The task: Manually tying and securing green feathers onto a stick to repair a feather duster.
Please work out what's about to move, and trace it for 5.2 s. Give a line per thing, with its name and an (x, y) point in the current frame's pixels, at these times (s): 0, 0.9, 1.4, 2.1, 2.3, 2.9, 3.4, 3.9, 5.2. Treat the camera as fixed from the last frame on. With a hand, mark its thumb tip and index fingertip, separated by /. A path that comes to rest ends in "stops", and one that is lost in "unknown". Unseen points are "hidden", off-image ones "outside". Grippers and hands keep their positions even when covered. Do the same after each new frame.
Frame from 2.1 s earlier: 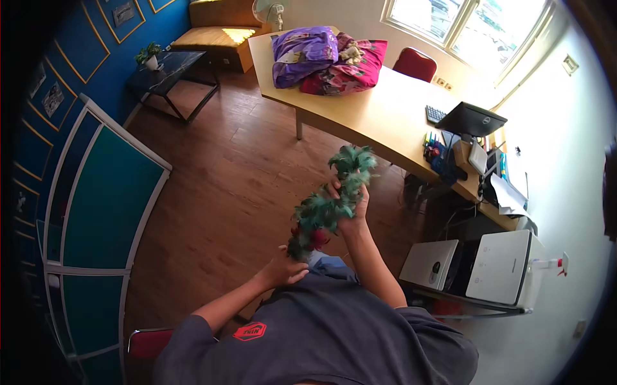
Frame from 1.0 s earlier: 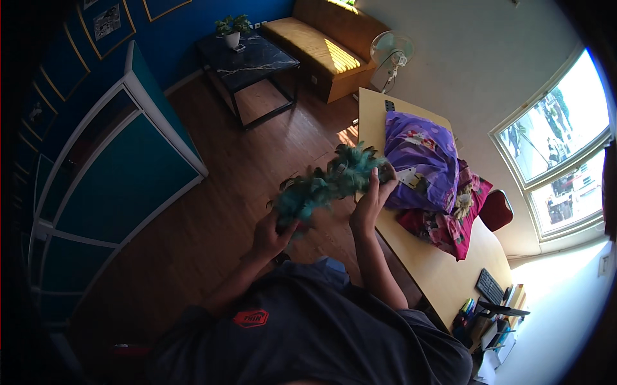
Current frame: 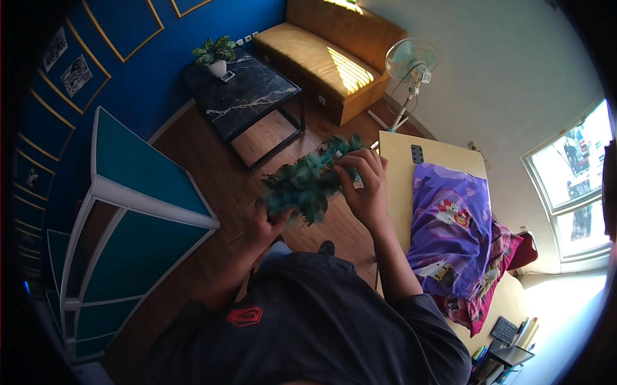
green feather duster: (308, 179) (296, 121) (290, 116) (302, 116) (308, 117) (318, 123) (324, 133) (331, 137) (346, 144)
left hand: (294, 209)/(279, 196) (280, 148)/(276, 136) (275, 141)/(273, 129) (285, 139)/(283, 130) (289, 140)/(288, 130) (298, 147)/(297, 135) (304, 153)/(304, 140) (308, 157)/(309, 144) (318, 160)/(322, 145)
right hand: (339, 168)/(342, 163) (317, 109)/(320, 104) (313, 104)/(314, 100) (328, 109)/(327, 107) (333, 114)/(332, 111) (346, 115)/(348, 113) (363, 123)/(360, 123) (387, 117)/(392, 116) (385, 139)/(389, 139)

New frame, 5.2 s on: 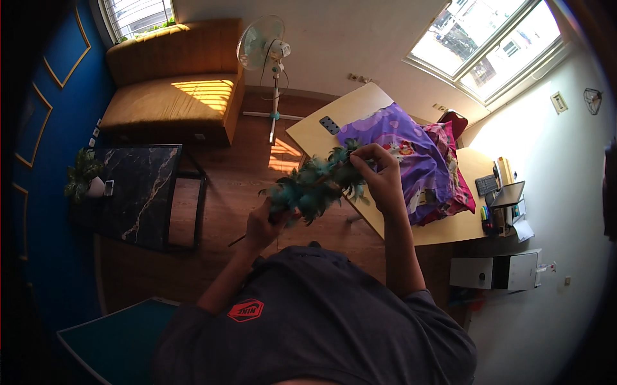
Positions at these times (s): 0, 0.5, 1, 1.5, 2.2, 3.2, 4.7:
green feather duster: (311, 184) (319, 185) (310, 188) (312, 181) (308, 185) (317, 188) (340, 163)
left hand: (291, 213)/(281, 197) (293, 213)/(285, 197) (294, 213)/(285, 200) (291, 208)/(284, 194) (296, 208)/(290, 196) (297, 212)/(293, 198) (315, 177)/(307, 168)
right hand: (353, 160)/(355, 157) (395, 151)/(393, 151) (350, 176)/(358, 169) (360, 167)/(366, 164) (340, 165)/(343, 161) (357, 188)/(360, 181) (373, 152)/(374, 149)

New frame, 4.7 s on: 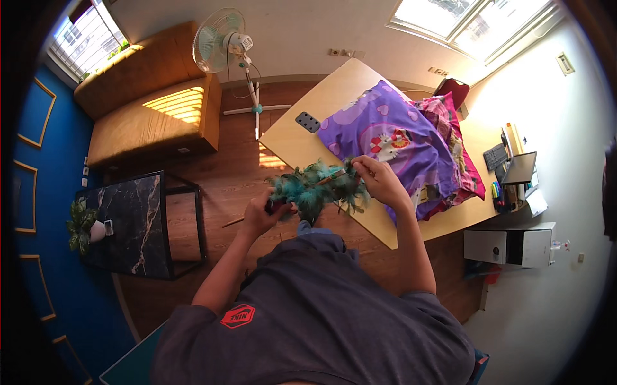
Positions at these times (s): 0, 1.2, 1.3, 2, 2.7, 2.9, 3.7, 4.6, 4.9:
green feather duster: (314, 188) (339, 142) (341, 143) (327, 162) (330, 157) (333, 150) (331, 138) (343, 125) (342, 127)
left hand: (290, 206)/(280, 195) (319, 136)/(326, 117) (324, 138)/(330, 119) (331, 182)/(340, 177) (343, 163)/(341, 161) (345, 155)/(343, 155) (343, 141)/(342, 140) (346, 125)/(345, 124) (346, 124)/(346, 122)
right hand: (352, 171)/(354, 164) (363, 164)/(362, 162) (362, 167)/(361, 165) (337, 189)/(342, 189) (348, 175)/(362, 178) (348, 166)/(356, 165) (339, 152)/(344, 152) (346, 134)/(351, 133) (348, 139)/(353, 141)

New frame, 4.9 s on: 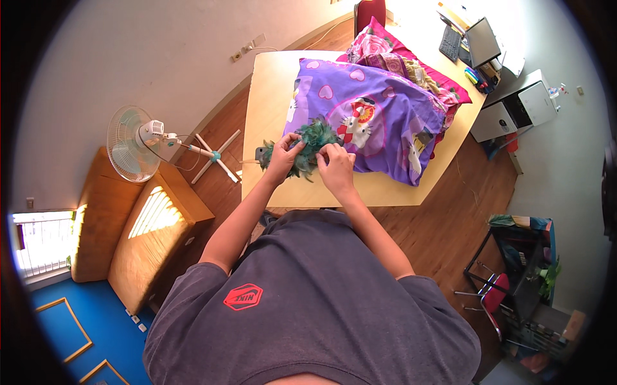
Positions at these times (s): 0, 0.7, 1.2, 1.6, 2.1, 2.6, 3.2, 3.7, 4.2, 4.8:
green feather duster: (302, 149) (312, 143) (316, 140) (314, 136) (312, 125) (316, 122) (346, 116) (327, 104) (325, 112) (304, 140)
left hand: (303, 142)/(302, 140) (308, 133)/(306, 132) (311, 130)/(308, 127) (306, 125)/(304, 122) (297, 115)/(296, 112) (300, 114)/(303, 107) (350, 137)/(349, 125) (330, 120)/(327, 116) (321, 122)/(319, 113) (302, 152)/(305, 133)
right hand: (317, 156)/(322, 154) (337, 137)/(334, 131) (333, 138)/(335, 135) (326, 139)/(327, 136) (350, 116)/(349, 112) (343, 120)/(343, 124) (365, 102)/(348, 90) (379, 122)/(352, 100) (402, 136)/(374, 86) (373, 151)/(362, 134)

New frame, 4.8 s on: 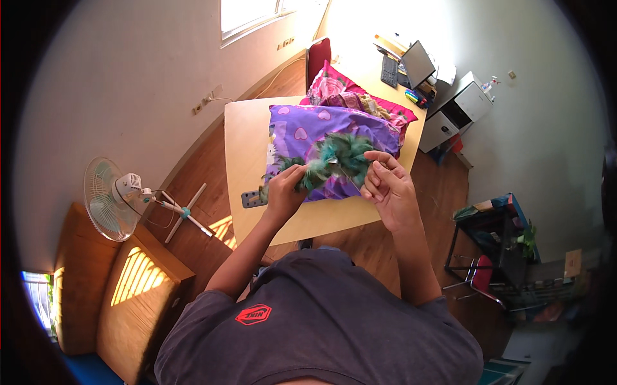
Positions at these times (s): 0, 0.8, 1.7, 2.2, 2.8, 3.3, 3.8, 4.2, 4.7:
green feather duster: (318, 170) (374, 179) (370, 170) (342, 171) (326, 189) (327, 197) (330, 195) (340, 202) (346, 207)
left hand: (307, 184)/(311, 167) (363, 182)/(361, 178) (360, 172)/(359, 170) (337, 167)/(331, 166) (322, 196)/(326, 187) (326, 206)/(330, 193) (318, 200)/(317, 193) (330, 204)/(329, 198) (338, 210)/(334, 208)
right hand: (381, 165)/(369, 156) (403, 155)/(398, 149) (388, 161)/(392, 150) (379, 156)/(379, 149) (373, 200)/(365, 195) (350, 197)/(354, 193) (375, 212)/(373, 211) (392, 210)/(382, 201) (397, 207)/(387, 202)

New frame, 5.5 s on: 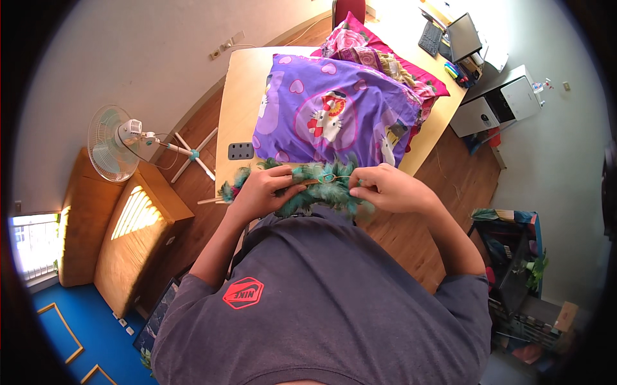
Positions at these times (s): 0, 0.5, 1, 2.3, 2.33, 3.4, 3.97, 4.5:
green feather duster: (301, 186) (304, 184) (336, 189) (399, 253) (400, 260) (471, 297) (482, 266) (475, 267)
left hand: (303, 188)/(301, 182) (303, 187)/(299, 184) (324, 189)/(331, 180) (397, 244)/(395, 227) (395, 251)/(393, 233) (465, 299)/(469, 283) (465, 258)/(472, 237) (459, 259)/(469, 239)
right hand: (352, 184)/(354, 186) (363, 177)/(360, 184) (401, 199)/(399, 201) (478, 184)/(453, 178) (478, 193)/(453, 188) (490, 287)/(491, 282) (519, 250)/(519, 243) (516, 233)/(516, 230)

